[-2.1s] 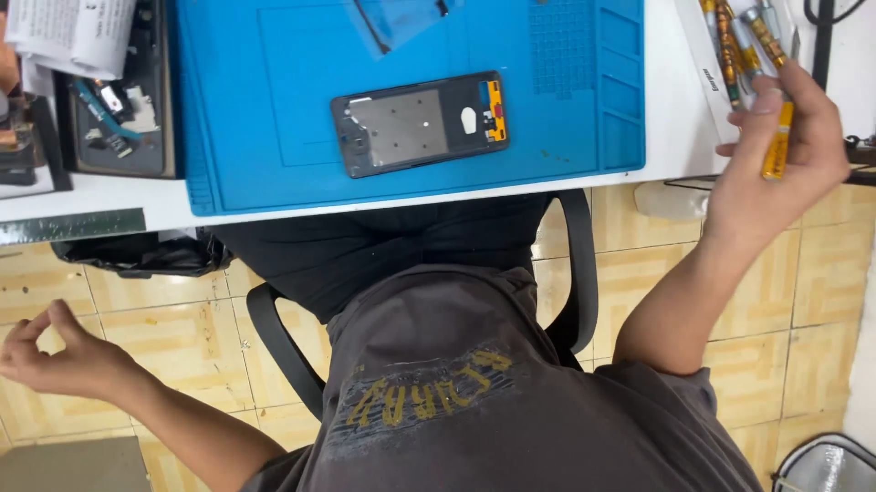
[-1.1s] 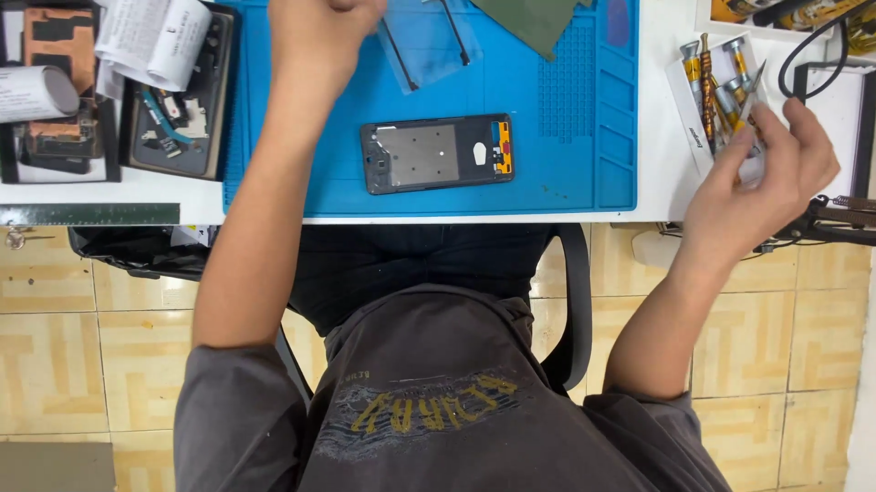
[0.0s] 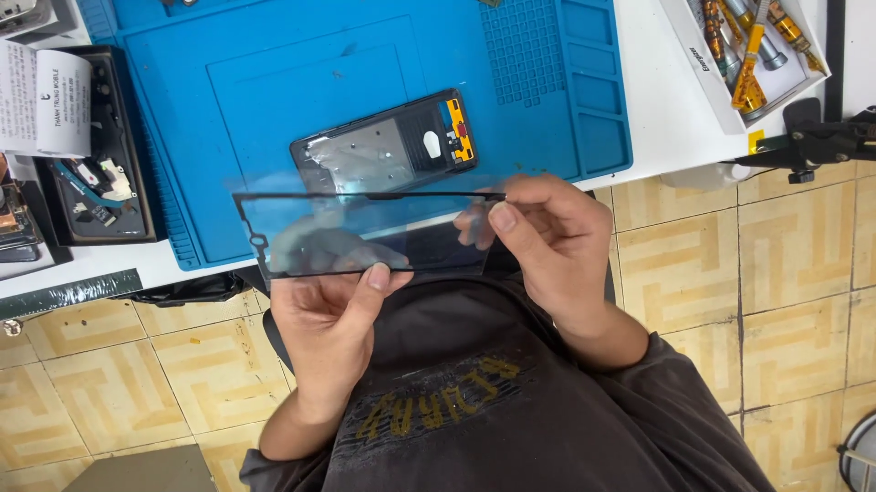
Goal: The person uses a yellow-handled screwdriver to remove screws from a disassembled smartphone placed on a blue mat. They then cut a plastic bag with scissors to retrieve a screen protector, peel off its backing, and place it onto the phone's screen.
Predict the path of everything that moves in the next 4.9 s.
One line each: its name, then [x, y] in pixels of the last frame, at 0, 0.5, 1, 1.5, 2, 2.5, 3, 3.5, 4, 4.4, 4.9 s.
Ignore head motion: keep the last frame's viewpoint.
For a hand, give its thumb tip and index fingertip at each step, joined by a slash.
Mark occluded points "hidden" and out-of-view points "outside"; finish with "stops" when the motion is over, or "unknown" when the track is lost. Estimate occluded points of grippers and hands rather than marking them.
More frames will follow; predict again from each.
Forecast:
clear screen film with black border: [372, 232] [341, 173] [371, 139] [369, 143] [362, 209] [359, 424] [360, 463] [370, 453] [374, 443] [377, 429] [377, 417]
left hand: [381, 274]/[320, 220] [284, 211]/[264, 200] [325, 186]/[296, 171] [324, 189]/[295, 184] [321, 262]/[273, 217] [343, 396]/[327, 400] [334, 454]/[336, 468] [339, 457]/[353, 455] [344, 426]/[352, 433] [346, 422]/[357, 412] [346, 403]/[356, 405]
right hand: [497, 212]/[496, 205] [534, 133]/[531, 94] [534, 109]/[524, 95] [526, 106]/[519, 96] [438, 177]/[470, 102] [410, 402]/[384, 371] [410, 426]/[378, 401] [411, 413]/[386, 376] [415, 403]/[386, 367] [419, 385]/[395, 346] [421, 373]/[398, 333]

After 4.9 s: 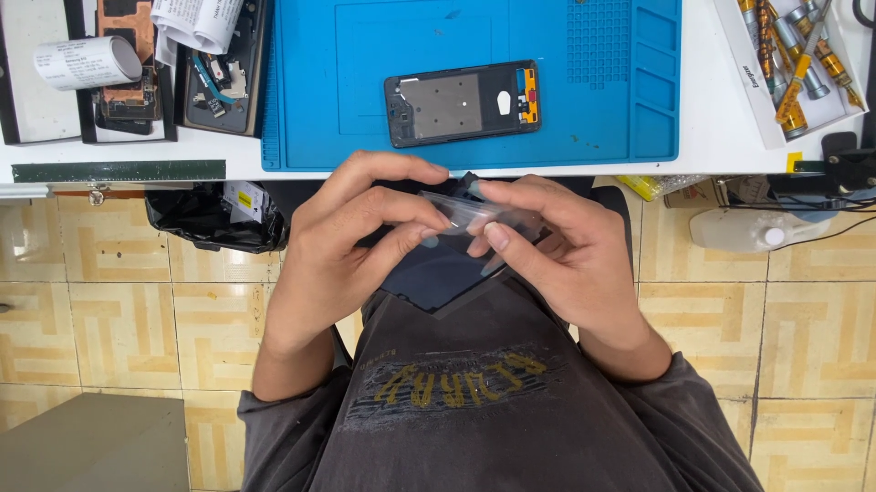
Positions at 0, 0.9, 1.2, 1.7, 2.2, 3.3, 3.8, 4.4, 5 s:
clear screen film with black border: [446, 254] [483, 108] [480, 85] [464, 81] stops
left hand: [433, 220]/[441, 221] [486, 168]/[468, 121] [369, 97]/[384, 82] [395, 107]/[377, 72] [402, 123]/[373, 73] [395, 123]/[372, 79] stops
right hand: [490, 231]/[480, 186] [547, 131]/[555, 98] [546, 102]/[557, 70] [538, 102]/[553, 64] [522, 117]/[542, 76] [522, 111]/[540, 73] stops

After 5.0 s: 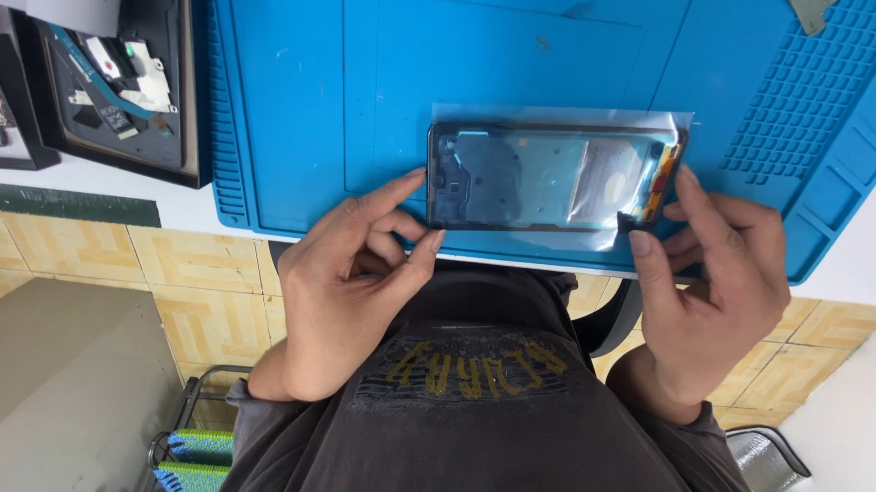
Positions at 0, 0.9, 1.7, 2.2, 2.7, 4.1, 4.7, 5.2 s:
clear screen film with black border: [553, 178] [560, 169] [558, 169] [562, 174] [558, 176] [581, 236] [527, 234] [427, 318]
left hand: [437, 238]/[414, 176] [457, 233]/[428, 171] [455, 232]/[428, 168] [439, 235]/[417, 172] [438, 235]/[415, 172] [506, 294]/[422, 219] [452, 293]/[408, 225] [297, 390]/[292, 342]
right hand: [638, 224]/[687, 181] [675, 246]/[684, 225] [675, 252]/[674, 231] [660, 249]/[660, 233] [658, 251]/[657, 232] outside unknown

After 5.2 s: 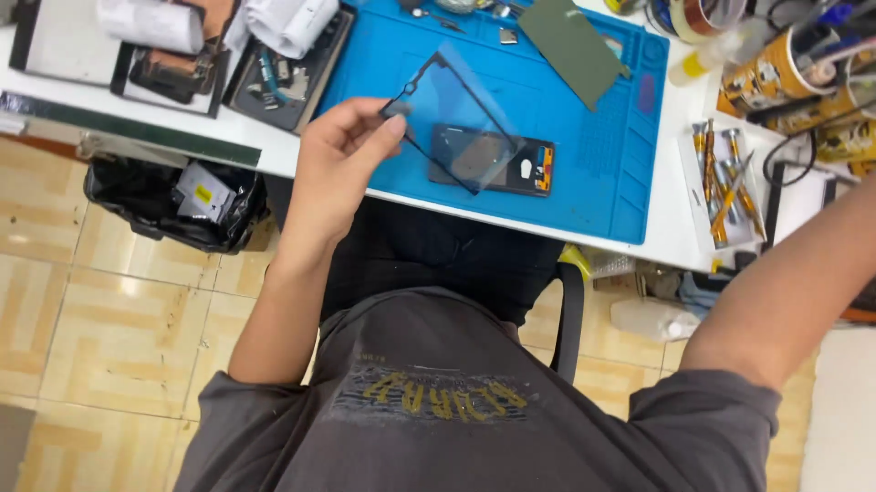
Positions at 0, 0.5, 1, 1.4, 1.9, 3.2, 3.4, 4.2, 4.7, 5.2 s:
clear screen film with black border: [452, 120] [398, 150] [354, 225] [342, 283] [361, 305] [366, 308] [366, 308] [367, 307] [367, 313] [372, 303]
brass-handled scissors: hidden [831, 178] [518, 332] [572, 317] [563, 305] [550, 300] [549, 298] [543, 296] [545, 302] [557, 307]
left hand: [401, 121]/[401, 106] [370, 101]/[366, 70] [374, 170]/[394, 154] [399, 243]/[416, 254] [430, 258]/[443, 277] [437, 257]/[450, 273] [437, 256]/[441, 279] [435, 252]/[449, 272] [440, 263]/[456, 275] [445, 252]/[449, 278]

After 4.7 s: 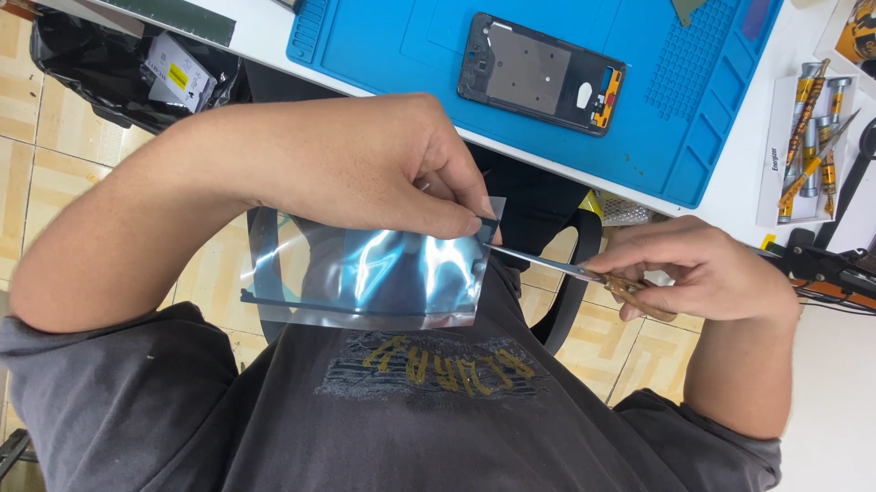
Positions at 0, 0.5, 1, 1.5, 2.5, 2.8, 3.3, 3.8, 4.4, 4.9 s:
clear screen film with black border: [367, 271] [376, 260] [543, 99] [569, 51] outside outside [603, 115] [568, 150] [554, 161] [578, 181]
brass-handled scissors: [586, 275] [596, 280] [647, 142] [719, 113] [803, 140] [764, 152] stops
left hand: [477, 225]/[489, 239] [486, 212]/[483, 244] [515, 7]/outside [522, 127]/[528, 81] [477, 103]/[480, 58] [485, 103]/[475, 67] [540, 199]/[548, 171] [510, 135]/[525, 108] [499, 132]/[503, 123] [519, 159]/[520, 143]
right hand: [617, 306]/[586, 267] [623, 312]/[596, 271] [552, 199]/[614, 163] [619, 159]/[676, 126] [775, 170]/[810, 146] [749, 189]/[749, 184] [699, 194]/[723, 77] [580, 171]/[613, 117] [577, 175]/[623, 112] [611, 138]/[672, 45]

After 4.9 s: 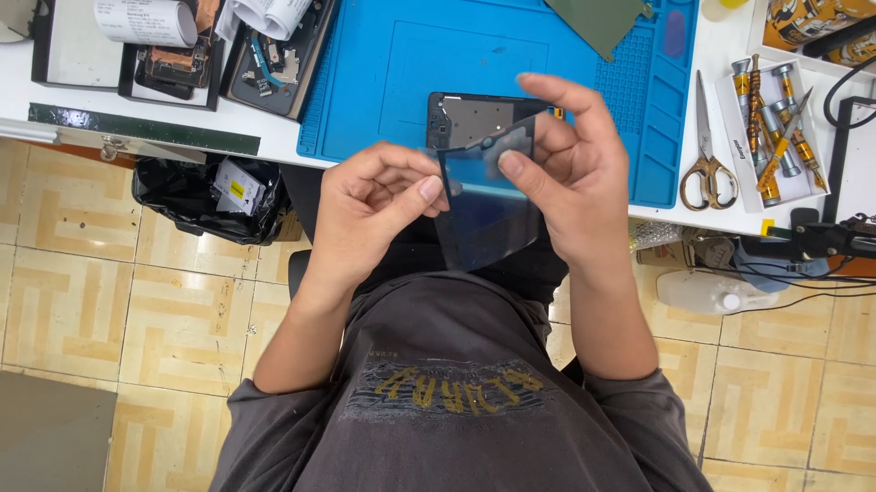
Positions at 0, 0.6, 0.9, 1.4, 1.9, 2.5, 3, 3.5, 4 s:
clear screen film with black border: [489, 191] [436, 102] [430, 95] [391, 90] [416, 102] [434, 110] [461, 123] [466, 142] [474, 149]
brass-handled scissors: [706, 152] [706, 152] [706, 151] [611, 244] [461, 229] [468, 219] [466, 203] [467, 199] [467, 194]
left hand: [438, 184]/[438, 173] [436, 155]/[426, 133] [434, 145]/[421, 94] [373, 137]/[361, 99] [409, 167]/[388, 129] [419, 172]/[388, 108] [438, 187]/[412, 116] [438, 204]/[420, 127] [445, 219]/[422, 136]
right hand: [501, 156]/[526, 86] [758, 183]/[760, 157] [710, 184]/[725, 153] [617, 273]/[578, 251] [458, 291]/[452, 235] [454, 263]/[460, 225] [454, 247]/[522, 129] [452, 246]/[511, 132] [452, 240]/[515, 126]

